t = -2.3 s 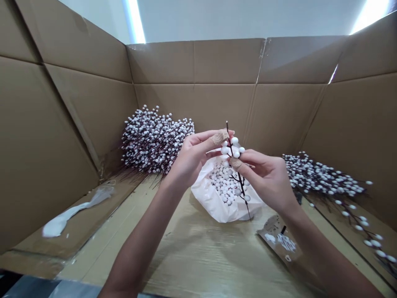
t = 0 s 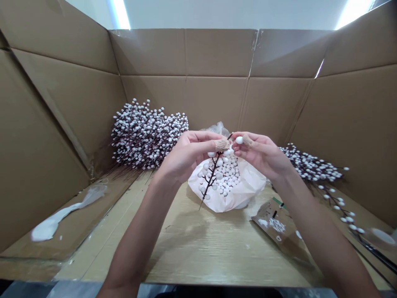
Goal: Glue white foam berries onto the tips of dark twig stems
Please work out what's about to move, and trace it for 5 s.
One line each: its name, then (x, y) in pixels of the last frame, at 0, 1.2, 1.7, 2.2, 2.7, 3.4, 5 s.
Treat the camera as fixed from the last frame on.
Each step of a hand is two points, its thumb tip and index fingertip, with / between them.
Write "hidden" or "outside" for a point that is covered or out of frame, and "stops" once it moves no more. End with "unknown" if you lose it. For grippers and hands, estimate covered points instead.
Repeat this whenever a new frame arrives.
dark twig stem with white berries: (214, 169) (222, 157) (218, 158) (217, 158) (204, 159) (175, 154) hidden
white foam berry: (239, 140) (246, 144) (241, 147) (238, 148) (208, 117) (150, 106) hidden
left hand: (228, 145)/(230, 144) (246, 158)/(243, 159) (240, 157)/(241, 160) (238, 156)/(238, 160) (209, 130)/(209, 130) (158, 115)/(158, 117) outside
right hand: (243, 142)/(233, 138) (251, 143)/(246, 143) (243, 147)/(240, 145) (239, 150)/(237, 147) (229, 171)/(219, 150) (185, 202)/(197, 206) unknown

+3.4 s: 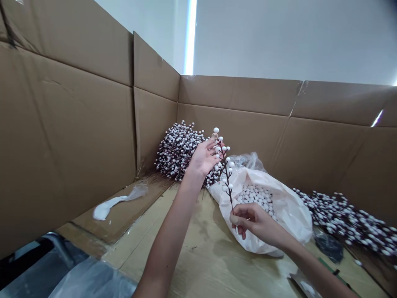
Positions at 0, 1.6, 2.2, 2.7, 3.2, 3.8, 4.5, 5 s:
dark twig stem with bare tips and a few berries: hidden hidden hidden hidden hidden hidden (334, 180) (283, 196)
left hand: (218, 138)/(218, 139) (140, 120)/(148, 125) (173, 123)/(175, 118) (259, 157)/(263, 151) (281, 183)/(286, 180) (300, 198)/(292, 191) (313, 229)/(299, 215) (288, 250)/(277, 248)

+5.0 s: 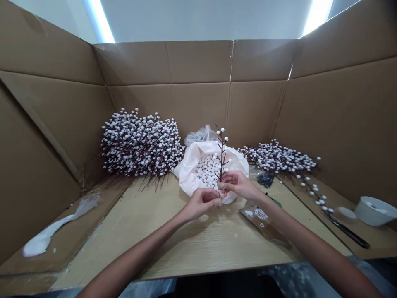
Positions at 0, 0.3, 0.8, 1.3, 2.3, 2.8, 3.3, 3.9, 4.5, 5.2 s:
dark twig stem with bare tips and a few berries: (221, 162) (215, 166) (217, 169) (218, 168) (218, 168) (218, 166) stops
left hand: (226, 202)/(223, 203) (224, 205)/(220, 205) (223, 208)/(220, 207) (221, 209)/(221, 208) (221, 209)/(221, 207) (222, 207)/(220, 205) stops
right hand: (217, 186)/(219, 184) (225, 191)/(219, 180) (269, 159)/(268, 158) (262, 164)/(260, 159) (257, 168)/(254, 167) (261, 165)/(260, 166) (287, 212)/(286, 212) (290, 216)/(292, 219) (291, 217)/(292, 220) (288, 217)/(290, 221)

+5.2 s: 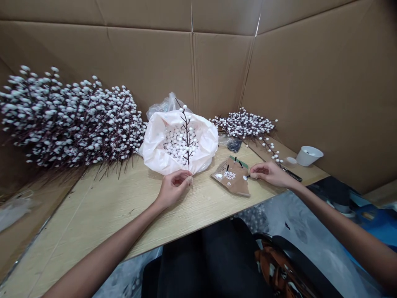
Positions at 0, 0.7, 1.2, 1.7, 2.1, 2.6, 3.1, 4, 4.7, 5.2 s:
dark twig stem with bare tips and a few berries: (187, 139) (188, 138) (192, 120) (234, 118) (235, 121) (235, 122) (233, 118) (166, 141) (169, 139) (168, 137)
small black glue applicator stick: (249, 175) (248, 178) (252, 176) (254, 174) (253, 174) (253, 177) (265, 163) (178, 142) (178, 150) (181, 144)
cardboard scrap glue palette: (232, 176) (229, 178) (230, 176) (231, 176) (230, 176) (228, 176) (231, 176) (226, 182) stops
left hand: (193, 179)/(192, 176) (193, 178)/(192, 176) (198, 170)/(198, 169) (232, 155)/(234, 154) (232, 158)/(232, 155) (232, 158)/(232, 156) (236, 152)/(235, 151) (186, 174)/(183, 177) stops
right hand: (250, 176)/(251, 178) (249, 177)/(249, 179) (253, 175)/(253, 178) (253, 175)/(251, 177) (251, 175)/(248, 178) (251, 177)/(249, 181) (261, 166)/(258, 166) (191, 144)/(190, 142) (192, 156)/(187, 154) (195, 151)/(192, 147)

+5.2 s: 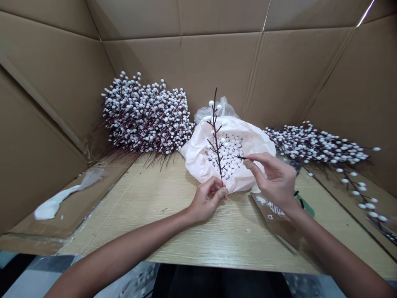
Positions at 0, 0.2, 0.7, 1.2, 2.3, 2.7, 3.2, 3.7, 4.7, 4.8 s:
dark twig stem with bare tips and a few berries: (216, 141) (216, 141) (225, 140) (234, 142) (235, 142) (236, 142) (235, 142) (237, 145) (251, 147) (251, 147)
small black glue applicator stick: (241, 157) (256, 148) (262, 144) (257, 146) (258, 146) (256, 147) (255, 147) (287, 135) (282, 134) (282, 134)
left hand: (229, 189)/(225, 191) (228, 189)/(225, 191) (228, 192)/(228, 193) (229, 193)/(229, 196) (228, 194)/(229, 197) (228, 194)/(229, 197) (227, 194)/(229, 196) (230, 195)/(229, 197) (232, 197)/(232, 197) (232, 197)/(232, 197)
right hand: (247, 165)/(245, 160) (260, 158)/(261, 152) (265, 152)/(268, 146) (263, 154)/(263, 148) (263, 155)/(265, 148) (262, 156)/(264, 148) (261, 156)/(262, 150) (285, 145)/(295, 134) (283, 145)/(290, 136) (284, 144)/(290, 136)

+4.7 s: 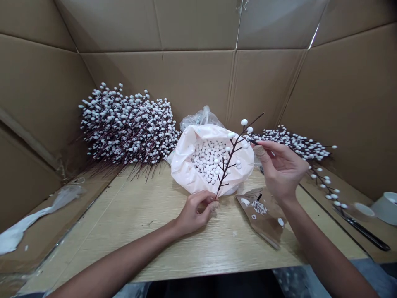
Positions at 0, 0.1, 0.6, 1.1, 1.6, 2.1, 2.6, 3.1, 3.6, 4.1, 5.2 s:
dark twig stem with bare tips and a few berries: (232, 153) (232, 153) (233, 153) (232, 152) (234, 158) (235, 162) stops
small black glue applicator stick: (253, 142) (253, 142) (255, 142) (255, 141) (290, 132) (292, 129) stops
right hand: (256, 151)/(260, 143) (256, 150)/(259, 143) (256, 151)/(260, 144) (258, 151)/(261, 143) (286, 141)/(296, 135) (289, 140)/(303, 131) (287, 138)/(300, 130) (287, 138)/(297, 130) (290, 138)/(297, 131) (287, 139)/(297, 132) (288, 137)/(302, 130)

